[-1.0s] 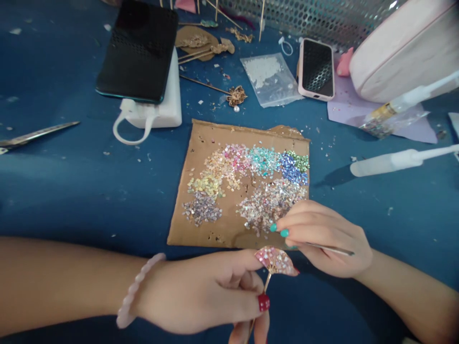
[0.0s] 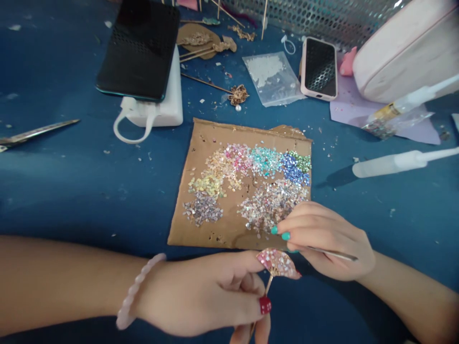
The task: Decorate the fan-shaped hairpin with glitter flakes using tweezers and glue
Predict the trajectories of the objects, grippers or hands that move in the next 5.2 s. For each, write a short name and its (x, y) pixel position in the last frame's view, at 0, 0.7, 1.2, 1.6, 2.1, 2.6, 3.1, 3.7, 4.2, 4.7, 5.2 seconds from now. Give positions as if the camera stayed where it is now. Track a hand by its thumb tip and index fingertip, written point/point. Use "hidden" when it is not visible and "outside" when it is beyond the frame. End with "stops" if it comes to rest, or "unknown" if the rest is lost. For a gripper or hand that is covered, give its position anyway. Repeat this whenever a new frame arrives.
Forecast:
fan-shaped glitter hairpin: (276, 267) (276, 267) (276, 267) (275, 264) (269, 250) (269, 250) (268, 251) (267, 245) (278, 285) (280, 289) (281, 290)
metal tweezers: (316, 248) (315, 248) (316, 247) (323, 240) (388, 276) (379, 294) (376, 297) (369, 298) (378, 269) (319, 255) (306, 248)
left hand: (266, 300)/(299, 292) (265, 302)/(300, 293) (265, 301)/(302, 289) (266, 296)/(299, 280) (269, 285)/(277, 297) (269, 284)/(276, 292) (267, 285)/(277, 300) (267, 285)/(283, 284) (263, 317)/(294, 301) (251, 323)/(291, 317) (256, 323)/(290, 323)
right hand: (293, 242)/(290, 245) (294, 241)/(288, 244) (295, 239)/(289, 243) (301, 238)/(295, 242) (339, 266)/(344, 270) (346, 291)/(338, 291) (343, 295)/(340, 286) (336, 291)/(331, 287) (339, 265)/(341, 273) (296, 250)/(292, 252) (287, 245)/(280, 248)

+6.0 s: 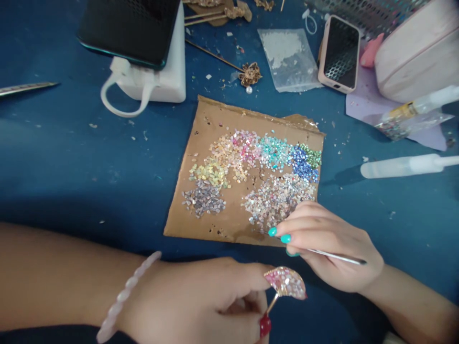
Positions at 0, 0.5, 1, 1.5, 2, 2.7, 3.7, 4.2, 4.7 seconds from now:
fan-shaped glitter hairpin: (283, 285) (284, 286) (284, 283) (257, 273) (216, 229) (215, 234) (226, 259) (230, 257) (230, 256)
metal tweezers: (318, 251) (317, 253) (318, 252) (306, 246) (306, 239) (308, 243) (350, 343) (337, 343) outside
left hand: (251, 317)/(283, 334) (252, 314)/(278, 339) (255, 317)/outside (240, 308)/(272, 292) (217, 259)/(236, 243) (218, 265)/(224, 283) (232, 291)/(256, 272) (230, 289)/(258, 252) (231, 288)/(259, 245)
right hand: (293, 244)/(288, 248) (289, 245)/(286, 247) (295, 245)/(288, 249) (291, 239)/(287, 250) (288, 234)/(286, 246) (290, 237)/(287, 250) (314, 314)/(299, 338) (297, 310)/(286, 327) (292, 304)/(287, 322)

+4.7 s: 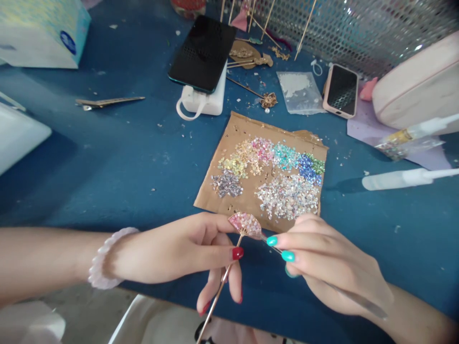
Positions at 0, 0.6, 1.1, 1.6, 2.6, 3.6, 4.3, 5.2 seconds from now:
fan-shaped glitter hairpin: (244, 228) (245, 228) (244, 229) (242, 233) (243, 253) (235, 245) (233, 233) (234, 236)
metal tweezers: (324, 281) (329, 287) (327, 286) (325, 304) (302, 291) (292, 280) (323, 224) (320, 223)
left hand: (243, 250)/(267, 225) (243, 249)/(268, 227) (244, 248)/(270, 233) (251, 252)/(269, 240) (233, 266)/(268, 255) (229, 255)/(260, 243) (220, 248)/(258, 230) (219, 248)/(259, 231)
right hand: (293, 261)/(288, 264) (295, 263)/(291, 268) (297, 267)/(289, 272) (301, 290)/(293, 290) (289, 277)/(272, 273) (273, 266)/(265, 258) (296, 216)/(294, 215) (295, 216)/(293, 215)

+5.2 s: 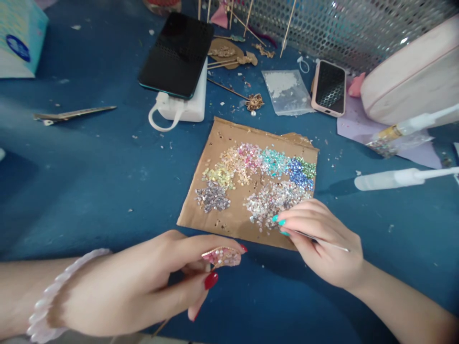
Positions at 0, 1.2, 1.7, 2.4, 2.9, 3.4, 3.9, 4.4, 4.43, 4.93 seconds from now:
fan-shaped glitter hairpin: (220, 259) (226, 281) (227, 287) (227, 287) (226, 288) stops
metal tweezers: (312, 237) outside hidden hidden outside (313, 330) (308, 324) (309, 326) stops
left hand: (204, 273)/(246, 252) (211, 294)/(242, 287) (201, 303)/(239, 302) (199, 304)/(243, 300) (204, 308)/(235, 309) (215, 300)/(231, 310) (209, 305)/(227, 312) (209, 308)/(232, 313) (210, 308)/(233, 312) (210, 304)/(227, 311)
right hand: (287, 227)/(283, 230) (291, 311)/(281, 322) (271, 329)/outside (269, 329)/outside (271, 315)/(259, 338) (269, 300)/(260, 315) (266, 301)/(259, 316) (267, 305)/(257, 315) stops

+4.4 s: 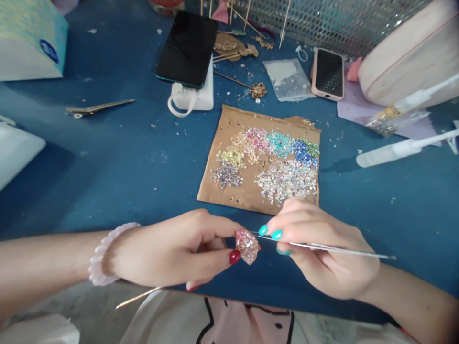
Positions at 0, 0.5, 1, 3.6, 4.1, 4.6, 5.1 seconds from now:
fan-shaped glitter hairpin: (245, 247) (244, 248) (244, 248) hidden hidden (237, 223) (239, 225)
metal tweezers: (321, 247) (319, 250) (318, 247) (323, 184) (322, 181) (329, 199) (317, 221)
right hand: (284, 242)/(278, 246) (283, 243)/(278, 247) (284, 243)/(277, 248) (299, 185)/(297, 184) (300, 182)/(296, 183) (300, 199)/(296, 198) (291, 215)/(284, 213)

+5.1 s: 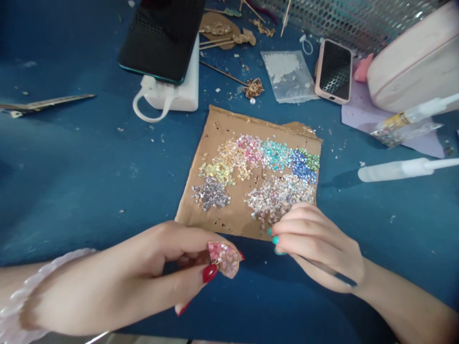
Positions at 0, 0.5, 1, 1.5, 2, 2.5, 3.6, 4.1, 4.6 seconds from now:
metal tweezers: (316, 263) (318, 260) (316, 265) (324, 257) (325, 248) (316, 259) (316, 257) (316, 258) (326, 260)
left hand: (206, 275)/(231, 267) (212, 282)/(243, 262) (214, 285)/(245, 267) (216, 276)/(238, 277) (215, 270)/(232, 277) (213, 270)/(232, 275) unknown
right hand: (285, 247)/(276, 249) (285, 248)/(278, 248) (282, 248)/(275, 249) (290, 242)/(282, 244) (287, 237)/(285, 238) (282, 245)/(278, 248) (284, 245)/(277, 248) (284, 243)/(277, 246) (290, 248)/(283, 254)

